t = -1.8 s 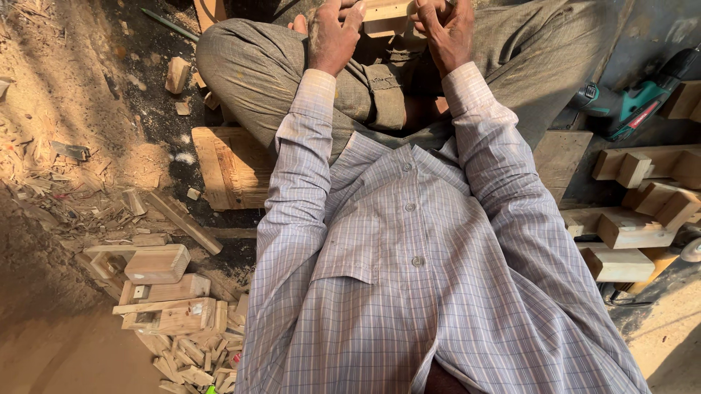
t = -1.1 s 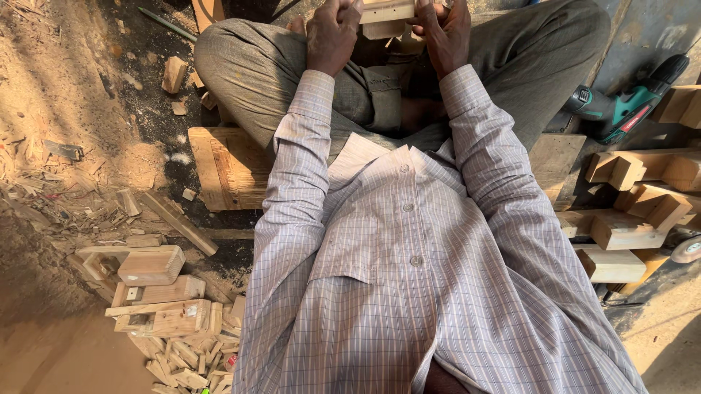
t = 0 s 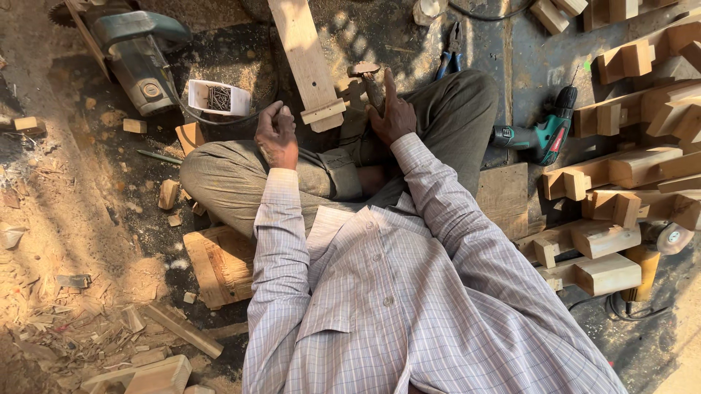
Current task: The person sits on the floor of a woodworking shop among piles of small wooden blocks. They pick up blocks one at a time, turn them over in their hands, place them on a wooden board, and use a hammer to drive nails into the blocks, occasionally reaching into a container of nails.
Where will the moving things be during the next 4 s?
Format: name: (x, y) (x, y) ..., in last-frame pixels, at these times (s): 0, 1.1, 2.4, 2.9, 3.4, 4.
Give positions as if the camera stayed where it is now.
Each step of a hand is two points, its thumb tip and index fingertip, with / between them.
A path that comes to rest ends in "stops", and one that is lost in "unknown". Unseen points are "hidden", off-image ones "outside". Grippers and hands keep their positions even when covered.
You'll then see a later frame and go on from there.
hammer with wooden handle: (370, 85) (389, 81) (385, 71) (385, 75) (382, 76) (397, 73)
left hand: (284, 99)/(281, 93) (304, 139)/(293, 128) (228, 98)/(219, 95) (221, 92)/(206, 87) (223, 101)/(229, 90) (267, 101)/(258, 85)
right hand: (361, 103)/(387, 55) (380, 104)/(416, 55) (380, 95)/(412, 46) (377, 97)/(412, 49) (375, 98)/(409, 50) (383, 101)/(434, 51)

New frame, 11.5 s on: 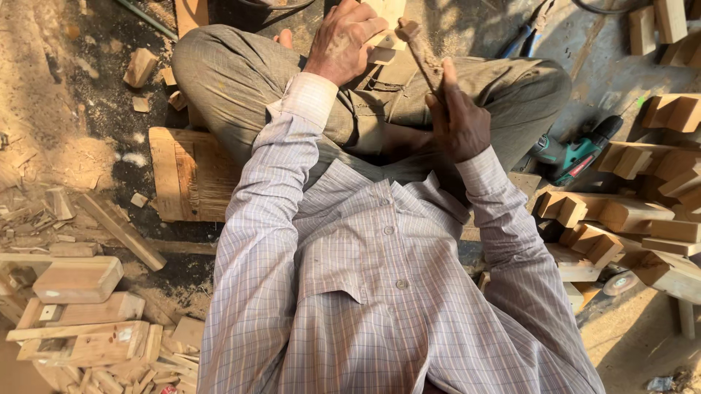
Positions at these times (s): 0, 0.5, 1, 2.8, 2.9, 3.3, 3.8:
hammer with wooden handle: (423, 57) (413, 62) (469, 54) (475, 39) (476, 37) (473, 37) (467, 37)
right hand: (432, 99)/(451, 68) (426, 96)/(446, 61) (459, 80)/(473, 53) (465, 70)/(473, 46) (464, 70)/(474, 45) (461, 74)/(471, 47) (455, 74)/(463, 49)

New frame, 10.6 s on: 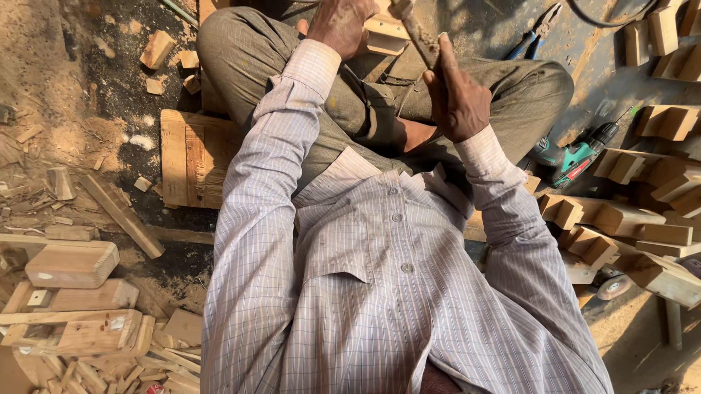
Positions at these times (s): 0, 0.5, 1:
hammer with wooden handle: (417, 33) (407, 45) (458, 30)
left hand: (364, 24)/(377, 8) (362, 46)/(369, 31) (376, 43)/(377, 9)
right hand: (424, 81)/(446, 44) (420, 79)/(437, 42) (455, 57)/(472, 29)

